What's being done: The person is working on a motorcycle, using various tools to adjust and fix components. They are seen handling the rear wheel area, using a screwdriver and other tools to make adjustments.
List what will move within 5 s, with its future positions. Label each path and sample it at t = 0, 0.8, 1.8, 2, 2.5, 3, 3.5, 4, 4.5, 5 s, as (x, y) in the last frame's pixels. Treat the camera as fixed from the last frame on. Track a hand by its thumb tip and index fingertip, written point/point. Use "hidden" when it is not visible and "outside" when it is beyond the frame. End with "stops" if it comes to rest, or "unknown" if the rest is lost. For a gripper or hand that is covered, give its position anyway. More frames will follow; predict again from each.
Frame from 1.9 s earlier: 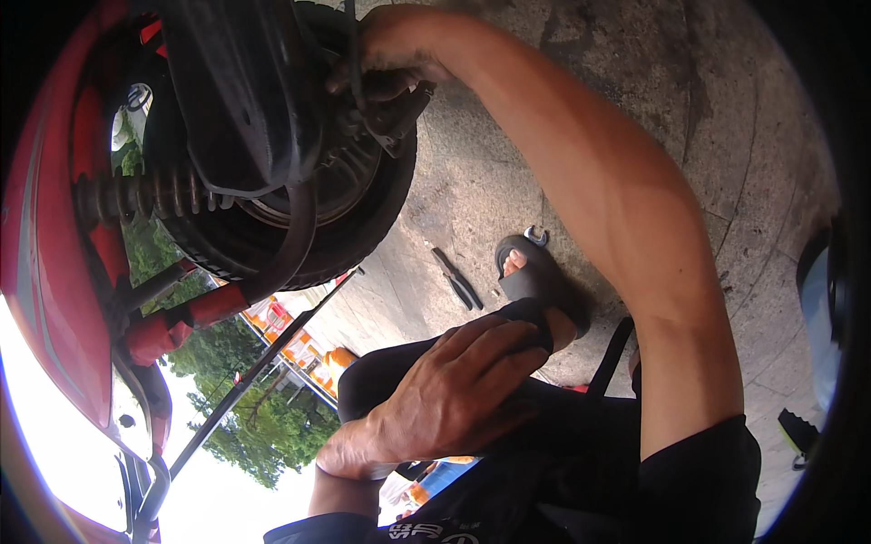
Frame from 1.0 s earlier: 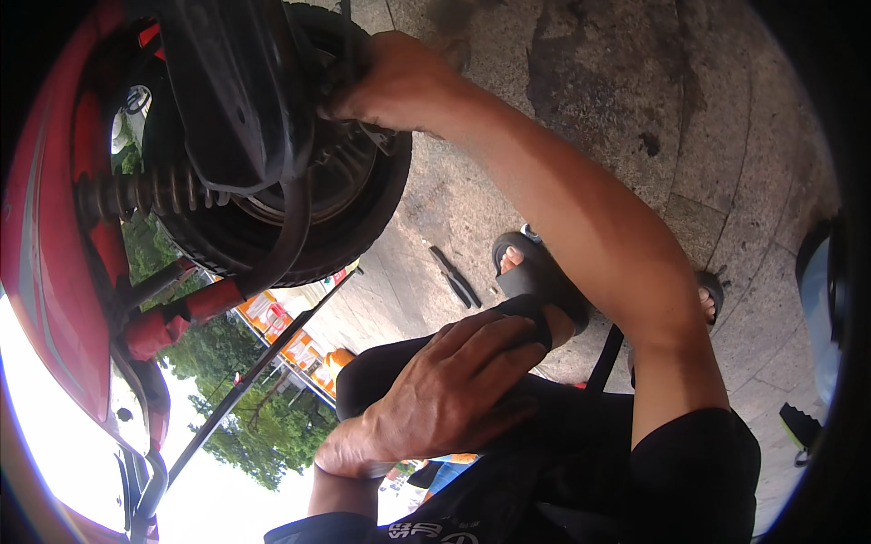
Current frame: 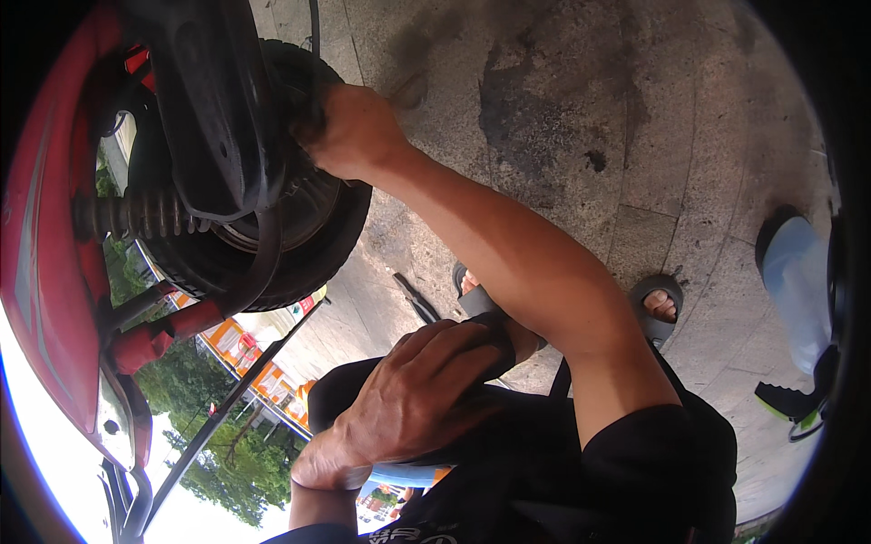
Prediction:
right hand: (297, 130)/(312, 119) (293, 137)/(301, 111) (301, 142)/(317, 121) (306, 144)/(312, 121) (301, 147)/(305, 121) (321, 128)/(299, 118) (318, 103)/(311, 87) (316, 133)/(318, 108) (367, 50)/(367, 35) (377, 5)/outside

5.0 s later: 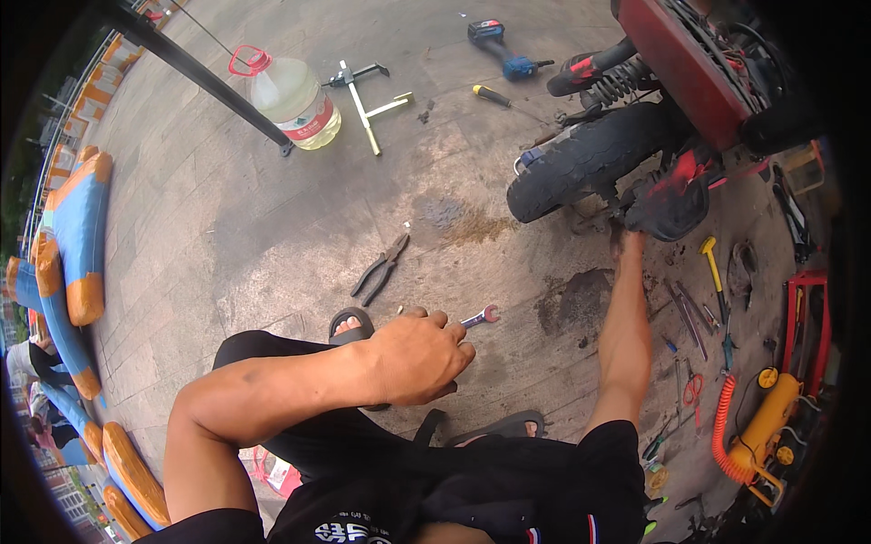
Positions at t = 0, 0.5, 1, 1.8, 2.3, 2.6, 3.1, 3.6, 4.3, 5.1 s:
left hand: (442, 385)/(448, 355) (469, 365)/(482, 340) (474, 319)/(479, 294) (428, 125)/(421, 118) (467, 115)/(467, 118) (499, 87)/(498, 92) (573, 147)/(574, 155) (577, 151)/(578, 155) (572, 149)/(586, 146) (514, 132)/(508, 134)
right hand: (628, 204)/(630, 200) (656, 231)/(644, 224) (646, 239)/(638, 233) (645, 231)/(634, 225) (648, 253)/(640, 253) (643, 259)/(635, 261) (640, 262)/(631, 263) (642, 265)/(634, 265) (642, 267)/(632, 267) (569, 356)/(557, 363)

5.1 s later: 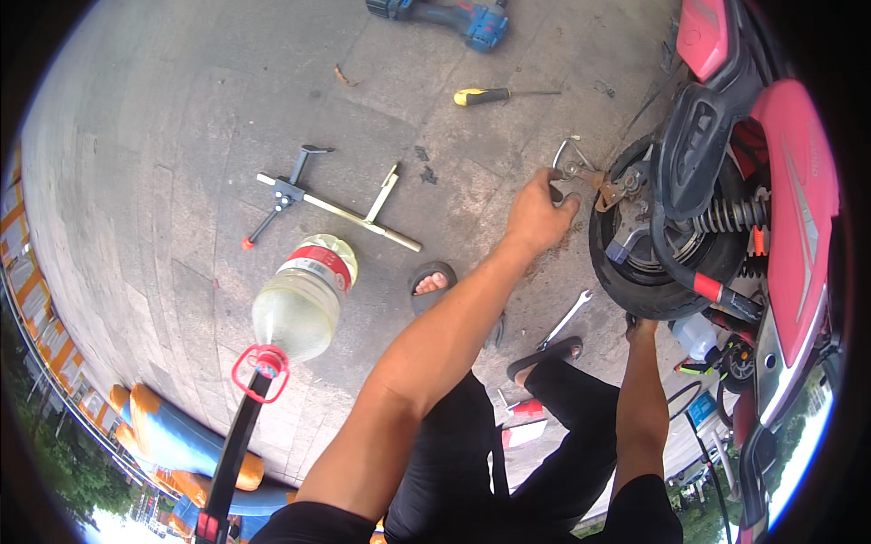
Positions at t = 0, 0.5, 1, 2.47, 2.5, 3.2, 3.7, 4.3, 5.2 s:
black brake cable with metal end bracket: hidden hidden hidden (612, 143) (612, 143) (630, 122) (634, 114) (637, 124) (651, 125)
left hand: (576, 201)/(554, 177) (401, 277)/(391, 272) (218, 72)/(229, 84) (593, 66)/(597, 68) (597, 71)/(601, 73) (616, 138)/(612, 140) (621, 137)/(615, 138) (633, 142)/(624, 144) (642, 147)/(631, 148)
right hand: (646, 293)/(638, 294) (634, 429)/(637, 380) (635, 226)/(628, 234) (531, 31)/(542, 42) (531, 32)/(543, 42) (545, 107)/(545, 114) (518, 75)/(520, 80) (541, 77)/(539, 86) (616, 145)/(612, 142)

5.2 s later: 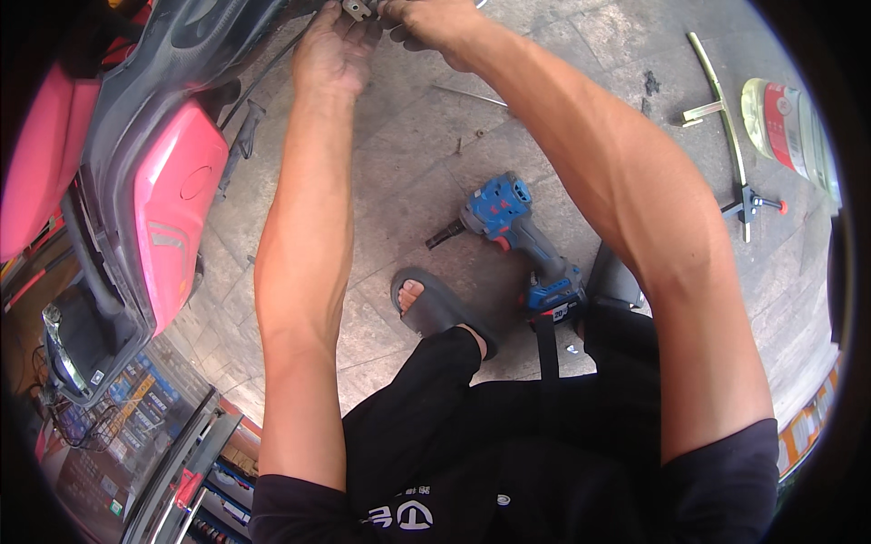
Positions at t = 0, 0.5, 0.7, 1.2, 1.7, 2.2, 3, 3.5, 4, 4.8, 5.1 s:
black brake cable with metal end bracket: (299, 38) (296, 41) (298, 44) (306, 44) (286, 56) (283, 45) (269, 55) (263, 61) (262, 60) (257, 56) (257, 55)
left hand: (324, 8)/(343, 7) (329, 2)/outside (328, 5)/(348, 0) (336, 10)/outside (303, 39)/(319, 31) (316, 12)/(320, 6) (290, 19)/(280, 3) (291, 23)/(289, 8) (290, 22)/(297, 9) (290, 22)/outside (289, 22)/outside
right hand: (377, 7)/(377, 14) (352, 8)/(365, 9) (357, 14)/(371, 11) outside (348, 7)/outside (356, 6)/(361, 4) (348, 8)/(346, 8) (346, 8)/(342, 9) (340, 4)/(333, 2) outside outside

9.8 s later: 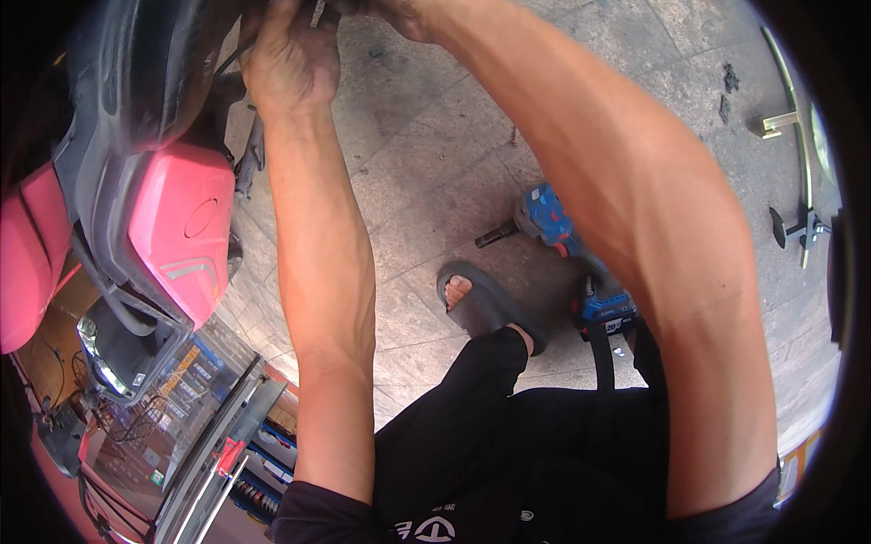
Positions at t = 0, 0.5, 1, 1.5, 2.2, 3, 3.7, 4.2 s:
right hand: outside outside outside outside outside outside (512, 141)/(510, 125) outside

